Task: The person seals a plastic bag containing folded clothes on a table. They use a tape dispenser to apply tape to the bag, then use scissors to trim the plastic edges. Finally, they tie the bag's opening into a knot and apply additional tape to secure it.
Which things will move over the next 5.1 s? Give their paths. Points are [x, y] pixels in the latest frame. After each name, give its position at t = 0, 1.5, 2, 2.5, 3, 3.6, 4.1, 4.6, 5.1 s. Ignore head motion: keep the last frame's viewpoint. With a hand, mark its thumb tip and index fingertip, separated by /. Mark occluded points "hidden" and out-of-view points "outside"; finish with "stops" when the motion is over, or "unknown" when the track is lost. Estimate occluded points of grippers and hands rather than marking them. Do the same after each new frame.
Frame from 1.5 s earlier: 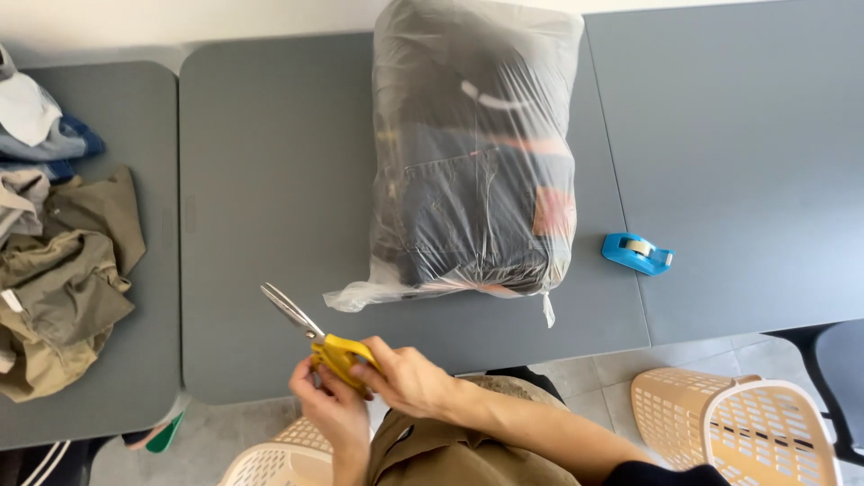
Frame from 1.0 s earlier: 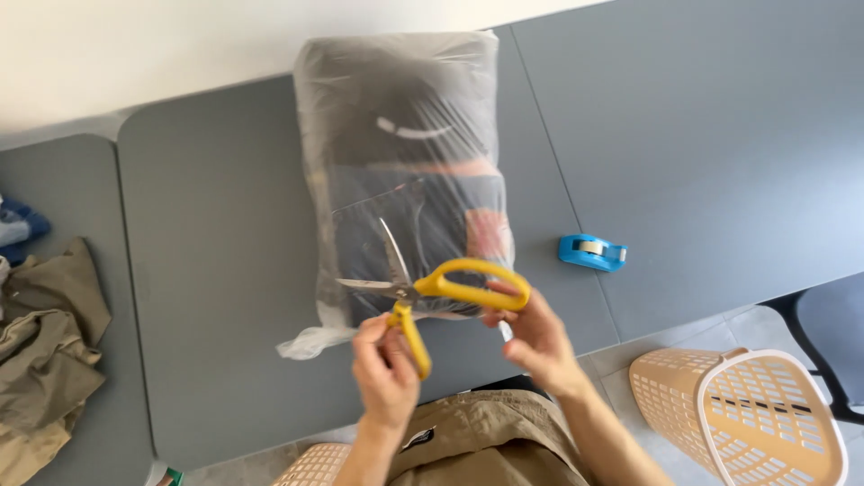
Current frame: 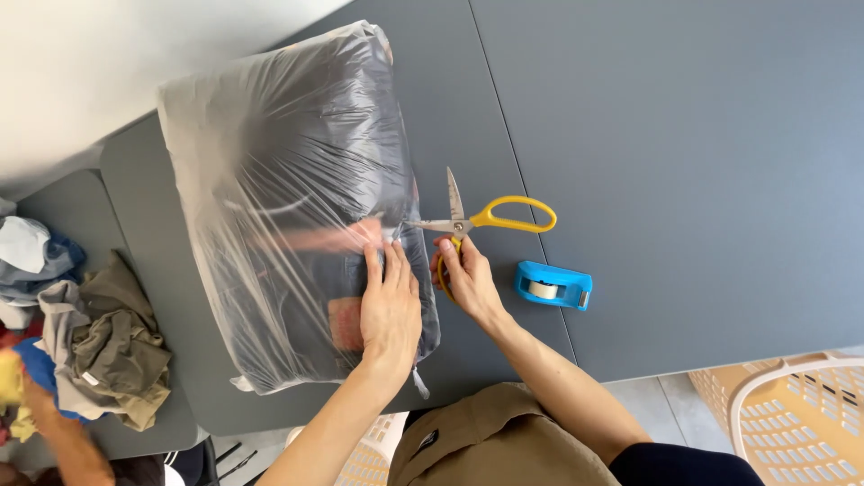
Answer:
yellow-handled scissors: [463, 227] [224, 251] [206, 241] [224, 246] [235, 248] [157, 338] [206, 355] [231, 330] [228, 326]
translucent plastic bag of folded clothes: [304, 209] [290, 251] [218, 266] [233, 253] [252, 246] [274, 232] [274, 232] [286, 246] [330, 230]
left hand: [409, 294]/[405, 268] [239, 313]/[235, 284] [198, 338]/[223, 291] [200, 336]/[224, 289] [208, 334]/[220, 291] [121, 367]/[150, 313] [219, 384]/[239, 392] [209, 370]/[232, 369] [215, 361]/[234, 372]
right hand: [444, 238]/[433, 245] [215, 296]/[212, 278] [191, 256]/[193, 246] [212, 257]/[206, 247] [218, 258]/[221, 244] [114, 393]/[145, 364] [133, 393]/[166, 358] [197, 326]/[193, 292] [274, 283]/[286, 218]

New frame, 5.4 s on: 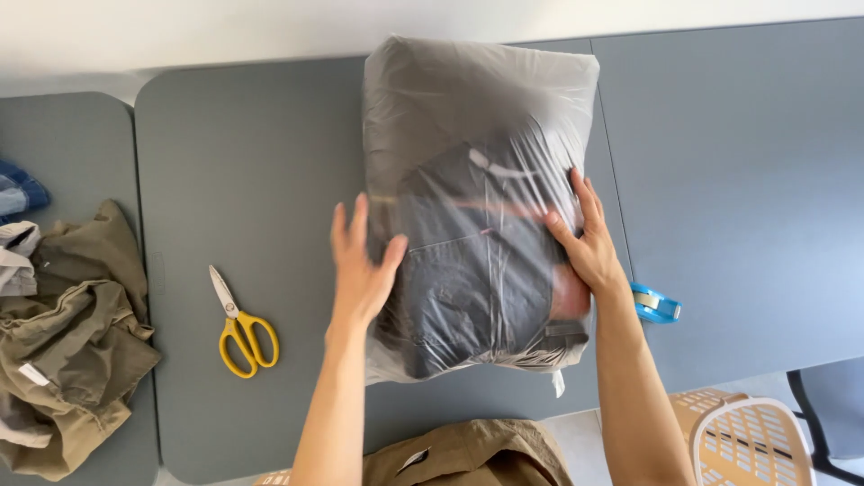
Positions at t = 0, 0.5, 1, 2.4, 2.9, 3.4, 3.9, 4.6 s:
translucent plastic bag of folded clothes: [479, 209] [476, 201] [474, 201] [494, 190] [492, 202] [497, 219] [493, 205] [490, 207]
left hand: [404, 241]/[361, 199] [421, 195]/[372, 165] [394, 217]/[368, 191] [479, 225]/[432, 180] [430, 386]/[430, 387] [419, 402]/[403, 422] [400, 399]/[380, 411] [426, 387]/[414, 395]
right hand: [545, 214]/[574, 169] [541, 200]/[572, 164] [549, 232]/[583, 182] [459, 271]/[451, 224] [451, 278]/[446, 224] [475, 273]/[475, 230] [466, 381]/[463, 378] [473, 382]/[461, 377]

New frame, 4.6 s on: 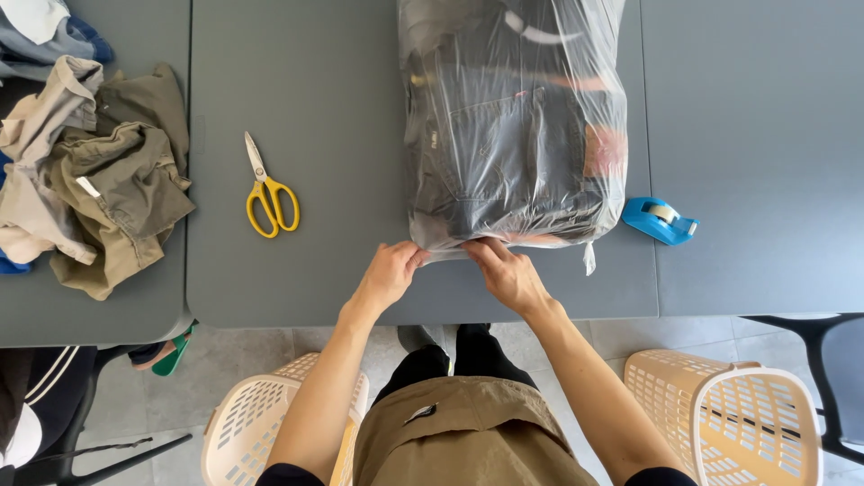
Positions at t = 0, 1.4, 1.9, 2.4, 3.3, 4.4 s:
left hand: [431, 256]/[419, 267] [431, 250]/[425, 259] [431, 241]/[439, 252] [437, 249]/[430, 259] [441, 249]/[439, 247] [433, 243]/[439, 247]
right hand: [476, 255]/[465, 249] [456, 264]/[451, 257] [449, 249]/[443, 255] [437, 239]/[425, 236] [430, 262]/[430, 251] [446, 241]/[433, 252]

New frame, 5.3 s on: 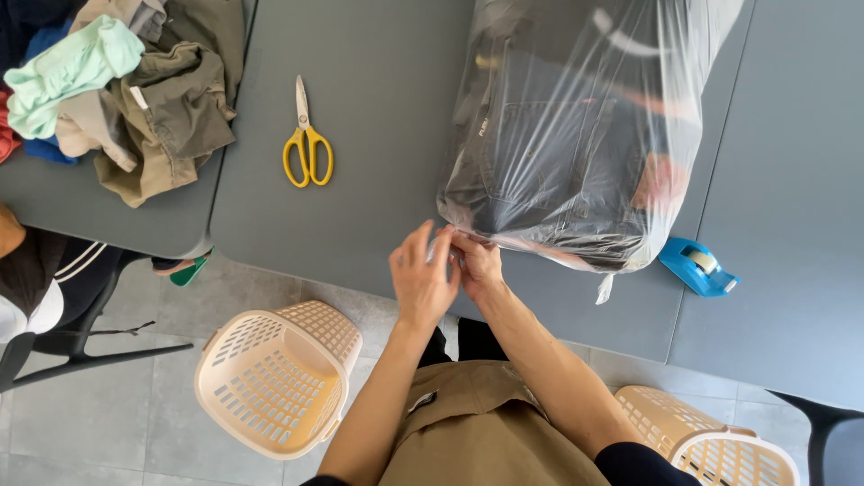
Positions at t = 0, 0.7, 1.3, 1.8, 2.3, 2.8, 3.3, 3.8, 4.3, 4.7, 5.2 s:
translucent plastic bag of folded clothes: [581, 108] [583, 115] [576, 111] [574, 112] [569, 113] [568, 112] [564, 109] [561, 108] [567, 106] stops
left hand: [452, 256]/[450, 229] [449, 250]/[447, 257] [456, 237]/[453, 233] [459, 225]/[460, 233] [462, 225]/[467, 232] [465, 235]/[467, 231] [452, 236]/[439, 230] [448, 237]/[450, 233] [457, 234]/[460, 235] [462, 235]/[468, 238] [458, 237]/[458, 234]
right hand: [441, 226]/[449, 234] [455, 234]/[445, 232] [449, 237]/[442, 250] [449, 246]/[446, 253] [474, 239]/[462, 249] [463, 245]/[456, 240] [452, 237]/[446, 233] [453, 232]/[447, 231] [458, 243]/[467, 236] [468, 243]/[470, 241] [463, 236]/[464, 237]

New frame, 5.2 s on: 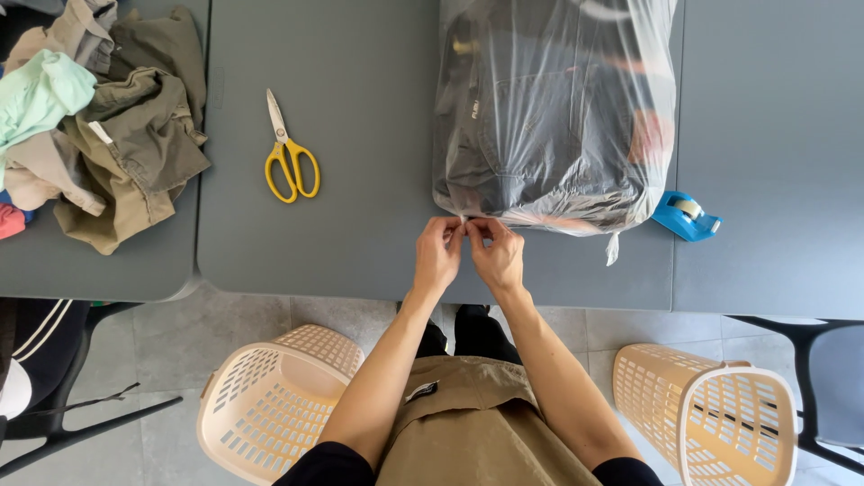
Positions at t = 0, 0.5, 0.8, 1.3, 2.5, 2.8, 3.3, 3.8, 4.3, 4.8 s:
left hand: [463, 227]/[462, 224] [460, 221]/[458, 220] [460, 220]/[463, 218] [460, 215]/[468, 214] [472, 209]/[471, 215] [467, 210]/[473, 214] [455, 222]/[456, 219] [453, 232]/[456, 229] [469, 220]/[457, 220] [460, 227]/[454, 227]
right hand: [469, 224]/[470, 225] [472, 223]/[472, 222] [472, 221]/[471, 225] [473, 221]/[471, 224] [469, 230]/[467, 236] [467, 238]/[468, 241] [458, 218]/[449, 215] [461, 216]/[453, 214] [594, 241]/[632, 236] [645, 238]/[650, 238]

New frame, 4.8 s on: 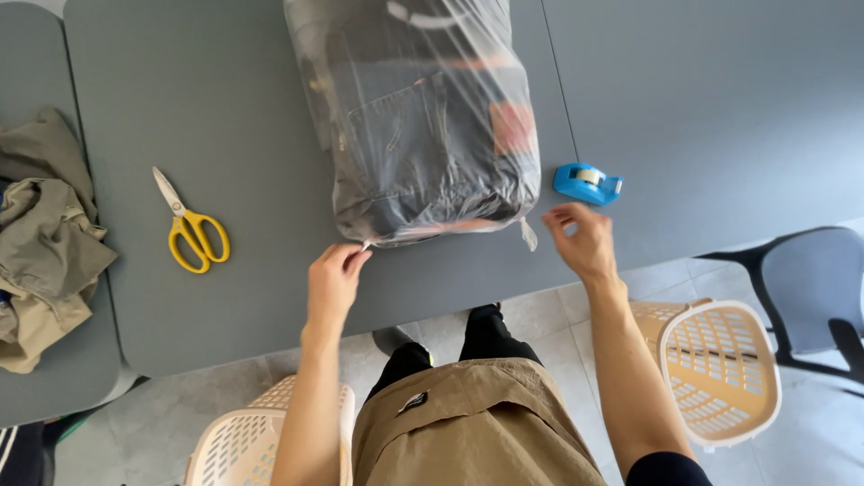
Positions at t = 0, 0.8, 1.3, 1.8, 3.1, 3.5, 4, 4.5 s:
left hand: [368, 252]/[362, 253] [591, 193]/[595, 161] [592, 186]/[593, 172] [591, 185]/[596, 171] [602, 213]/[620, 207] [380, 262]/[365, 262] [341, 251]/[354, 246] [348, 245]/[356, 239]
right hand: [546, 216]/[550, 215] [606, 200]/[614, 185] [630, 184]/[624, 182] [648, 189]/[641, 180] [650, 171]/[653, 172] [527, 240]/[529, 245] [427, 246]/[447, 240] [408, 245]/[419, 235]

